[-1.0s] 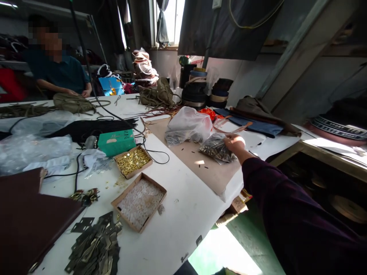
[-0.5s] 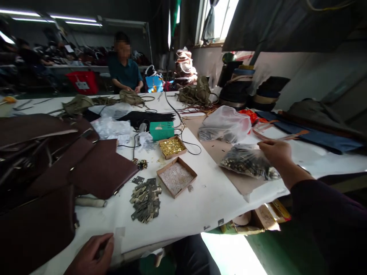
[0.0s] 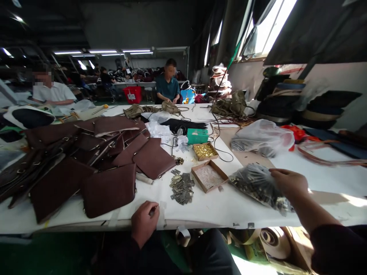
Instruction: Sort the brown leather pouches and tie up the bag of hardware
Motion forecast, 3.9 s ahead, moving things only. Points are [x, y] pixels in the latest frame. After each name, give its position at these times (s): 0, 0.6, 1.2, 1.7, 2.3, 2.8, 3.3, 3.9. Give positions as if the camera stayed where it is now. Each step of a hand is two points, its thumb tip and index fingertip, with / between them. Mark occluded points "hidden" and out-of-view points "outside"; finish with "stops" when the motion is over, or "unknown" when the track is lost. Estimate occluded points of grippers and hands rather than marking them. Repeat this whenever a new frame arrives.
clear plastic bag of metal hardware: [259, 186] [251, 187] [272, 194] [271, 196] [272, 196] [272, 196] stops
left hand: [156, 207]/[158, 208] [156, 212]/[156, 209] [264, 188]/[266, 184] [275, 183]/[275, 184] [276, 183]/[273, 184] [275, 182]/[271, 183] [271, 180]/[270, 183] [275, 188]/[270, 185]
right hand: [276, 171]/[274, 172] [274, 189]/[273, 182] [274, 187]/[273, 185] [281, 190]/[279, 189] [285, 190]/[285, 191] [283, 190]/[279, 183] [284, 191]/[282, 188] [294, 196]/[292, 189]

